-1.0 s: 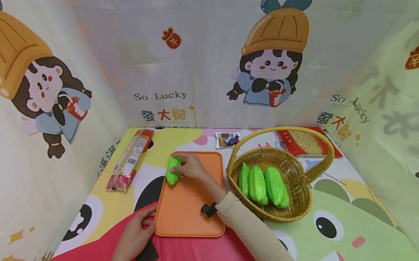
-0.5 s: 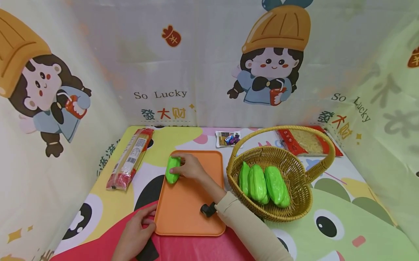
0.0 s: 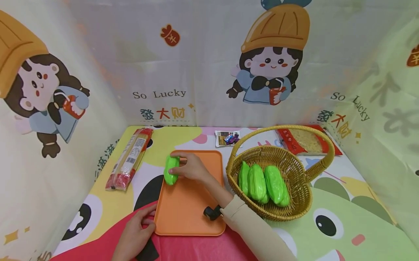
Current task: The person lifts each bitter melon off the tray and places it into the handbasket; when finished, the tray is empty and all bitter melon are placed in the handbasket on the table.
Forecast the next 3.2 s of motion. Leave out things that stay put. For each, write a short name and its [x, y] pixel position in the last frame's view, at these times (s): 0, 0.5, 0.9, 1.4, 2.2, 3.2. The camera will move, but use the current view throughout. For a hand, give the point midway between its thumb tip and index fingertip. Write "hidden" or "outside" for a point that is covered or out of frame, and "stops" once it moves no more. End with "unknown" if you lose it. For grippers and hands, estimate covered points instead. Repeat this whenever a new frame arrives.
green bitter melon: [172, 170] [176, 176] [217, 184] [269, 179] stops
right hand: [167, 165] [174, 170] [217, 178] [271, 173] stops

